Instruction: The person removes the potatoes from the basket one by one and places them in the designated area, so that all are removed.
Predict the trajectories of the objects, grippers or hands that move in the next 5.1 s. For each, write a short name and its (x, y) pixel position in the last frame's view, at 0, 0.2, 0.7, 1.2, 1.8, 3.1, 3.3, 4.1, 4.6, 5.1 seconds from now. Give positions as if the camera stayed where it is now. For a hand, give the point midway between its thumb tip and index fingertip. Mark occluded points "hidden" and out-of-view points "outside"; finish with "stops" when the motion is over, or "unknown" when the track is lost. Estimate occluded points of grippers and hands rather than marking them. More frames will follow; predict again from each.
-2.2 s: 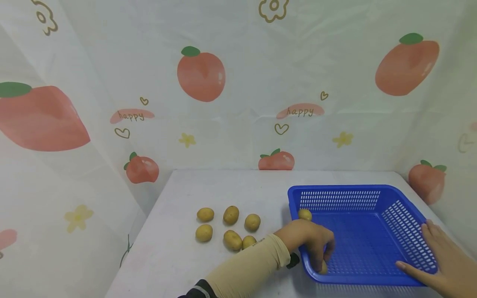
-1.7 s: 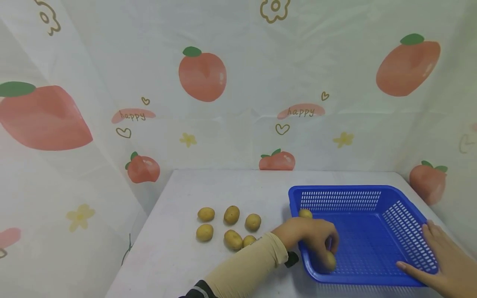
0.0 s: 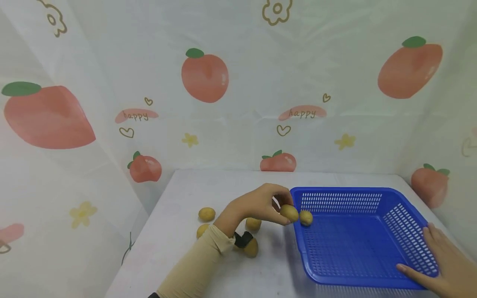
small yellow potato: (289, 214) (272, 207) (235, 201) (212, 202) (195, 201) (193, 210) stops
left hand: (288, 218) (271, 212) (234, 205) (211, 205) (193, 203) (190, 212) (189, 211) (211, 192) (271, 189) (318, 209)

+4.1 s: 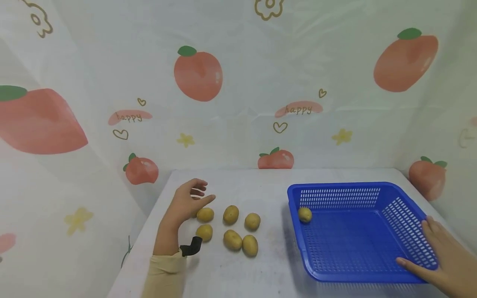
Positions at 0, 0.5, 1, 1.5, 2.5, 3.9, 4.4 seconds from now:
small yellow potato: (305, 214) (305, 214) (305, 214) (305, 214) hidden (308, 225) (312, 227)
left hand: (209, 192) (270, 188) (317, 206) (322, 212) (308, 219) (312, 228) (319, 230)

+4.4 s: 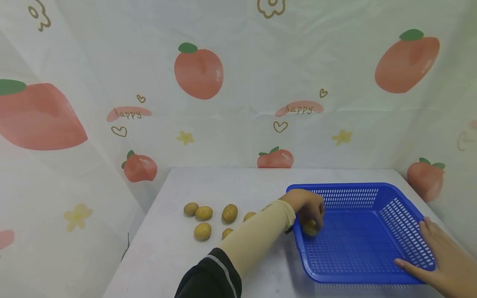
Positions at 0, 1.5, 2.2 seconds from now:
small yellow potato: (310, 227) (206, 207) (187, 224)
left hand: (317, 229) (209, 209) (187, 223)

